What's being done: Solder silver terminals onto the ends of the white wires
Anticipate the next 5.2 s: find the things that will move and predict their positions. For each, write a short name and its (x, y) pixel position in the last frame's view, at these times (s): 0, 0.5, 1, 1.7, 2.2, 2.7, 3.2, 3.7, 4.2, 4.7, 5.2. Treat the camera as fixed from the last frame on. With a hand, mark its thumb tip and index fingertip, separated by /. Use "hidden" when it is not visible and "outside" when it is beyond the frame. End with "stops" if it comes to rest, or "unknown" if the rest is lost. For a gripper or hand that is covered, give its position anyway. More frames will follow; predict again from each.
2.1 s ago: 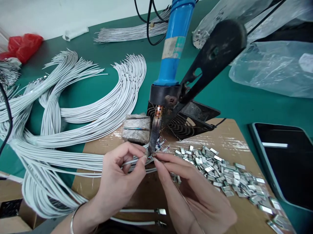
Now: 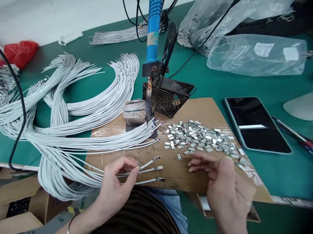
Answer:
white wire with silver terminal: (145, 171) (125, 187) hidden hidden hidden hidden hidden hidden hidden hidden hidden
white wire with silver terminal: (143, 182) (136, 192) hidden hidden hidden hidden hidden hidden hidden hidden hidden
white wire: (137, 146) (127, 159) (138, 182) (132, 166) (133, 167) (133, 167) (129, 161) (131, 161) (132, 165) (132, 166) (133, 163)
small silver terminal: (179, 157) (179, 157) (183, 158) (153, 163) (154, 164) (152, 165) (155, 161) (151, 163) (154, 169) (149, 159) (152, 162)
thin solder wire: (242, 197) (240, 193) (232, 198) (178, 168) (178, 168) (175, 167) (178, 166) (172, 166) (179, 171) (172, 180) (178, 166)
left hand: (137, 165)/(137, 172) (109, 165)/(104, 161) (153, 178)/(152, 187) (151, 158)/(146, 168) (152, 160)/(145, 172) (156, 159)/(145, 171) (146, 153)/(140, 165) (149, 155)/(139, 165) (151, 159)/(142, 169) (148, 153)/(145, 165) (149, 155)/(147, 161)
right hand: (227, 156)/(193, 158) (202, 153)/(189, 157) (181, 160)/(184, 162) (152, 160)/(149, 155) (153, 161)/(152, 157) (151, 161)/(151, 165) (157, 152)/(154, 151) (149, 157)/(147, 153) (151, 162)/(146, 163) (152, 162)/(149, 162) (152, 155)/(148, 152)

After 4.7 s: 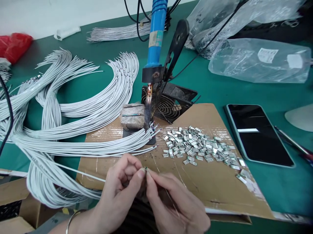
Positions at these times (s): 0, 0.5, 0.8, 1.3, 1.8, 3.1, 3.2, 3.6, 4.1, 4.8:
white wire: (127, 180) (128, 175) (129, 176) (128, 173) (130, 174) (132, 172) (132, 171) (132, 166) (130, 156) (130, 145)
small silver terminal: (146, 171) (149, 175) (150, 175) (156, 170) (150, 172) (153, 166) (153, 166) (155, 162) (149, 150) (148, 136)
thin solder wire: (170, 198) (177, 183) (179, 185) (187, 181) (175, 180) (184, 179) (183, 178) (201, 201) (167, 185) (172, 158)
left hand: (145, 165)/(141, 176) (145, 166)/(143, 172) (146, 167)/(143, 174) (143, 162)/(139, 171) (146, 164)/(142, 173) (146, 164)/(145, 171) (146, 163)/(145, 171) (145, 158)/(144, 166) (145, 150)/(141, 155) (141, 138)/(140, 143)
right hand: (149, 174)/(145, 176) (149, 167)/(145, 164) (151, 168)/(144, 166) (155, 164)/(153, 164) (150, 167)/(147, 163) (155, 161)/(153, 157) (155, 160)/(153, 157) (184, 159)/(180, 142) (156, 165)/(161, 176) (157, 144)/(159, 151)

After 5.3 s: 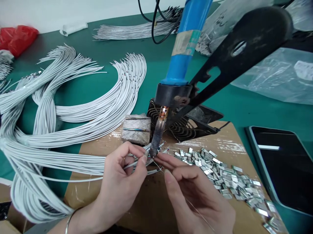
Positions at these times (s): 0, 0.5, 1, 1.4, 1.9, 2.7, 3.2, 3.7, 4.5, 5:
right hand: (164, 171)/(168, 183) (165, 174)/(170, 186) (163, 171)/(167, 182) (162, 172)/(167, 182) (161, 171)/(166, 181) (160, 172)/(165, 180) (161, 171)/(165, 181) (162, 172)/(166, 182) (161, 170)/(164, 179) (161, 169)/(163, 178)

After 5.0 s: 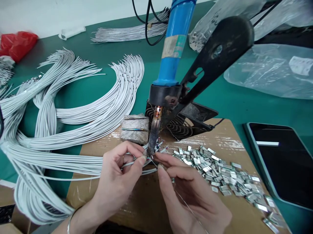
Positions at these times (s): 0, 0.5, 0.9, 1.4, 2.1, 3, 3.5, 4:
thin solder wire: (183, 200) (183, 201) (183, 201) (184, 201) (183, 200) (183, 201) (200, 214) hidden

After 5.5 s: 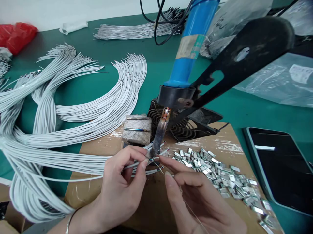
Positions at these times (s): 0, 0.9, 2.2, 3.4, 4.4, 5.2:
white wire: (131, 166) (130, 166) (130, 167) (145, 212) stops
white wire: hidden hidden hidden (138, 178) (128, 198) (127, 200)
small silver terminal: (155, 159) (155, 159) (154, 159) (158, 205) stops
small silver terminal: hidden hidden hidden hidden (165, 200) (153, 202)
thin solder wire: (188, 205) (188, 207) (189, 207) outside outside outside
left hand: (145, 159)/(146, 167) (145, 158)/(146, 166) (146, 159)/(143, 167) (121, 181)/(126, 180) (152, 198)/(146, 209) (149, 191)/(140, 201)
right hand: (165, 174)/(168, 186) (160, 174)/(166, 178) (164, 173)/(168, 184) (246, 205)/(221, 201) (166, 197)/(166, 195) (156, 202)/(147, 193)

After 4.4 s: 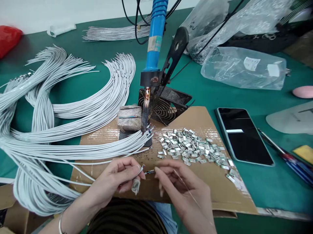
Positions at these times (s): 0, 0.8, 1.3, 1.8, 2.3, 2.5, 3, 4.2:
white wire: (127, 171) (126, 174) (126, 175) (124, 174) (125, 174) (127, 177) (129, 179) (129, 174)
small silver terminal: (157, 170) (147, 170) (147, 173) (170, 170) (148, 179) (149, 182) (154, 183) (157, 173)
thin solder wire: (188, 190) (172, 191) (179, 192) (195, 181) (175, 189) (175, 186) (185, 192) (184, 185)
left hand: (146, 165)/(143, 178) (144, 164)/(137, 175) (143, 166)/(136, 180) (142, 166)/(136, 179) (143, 167)/(134, 179) (146, 170)/(135, 181) (150, 170)/(141, 182) (146, 165)/(142, 171)
right hand: (157, 166)/(158, 167) (149, 171)/(141, 163) (147, 172)/(143, 167) (167, 161)/(162, 162) (146, 169)/(142, 167) (146, 171)/(141, 174) (150, 174)/(147, 179) (155, 164)/(151, 163)

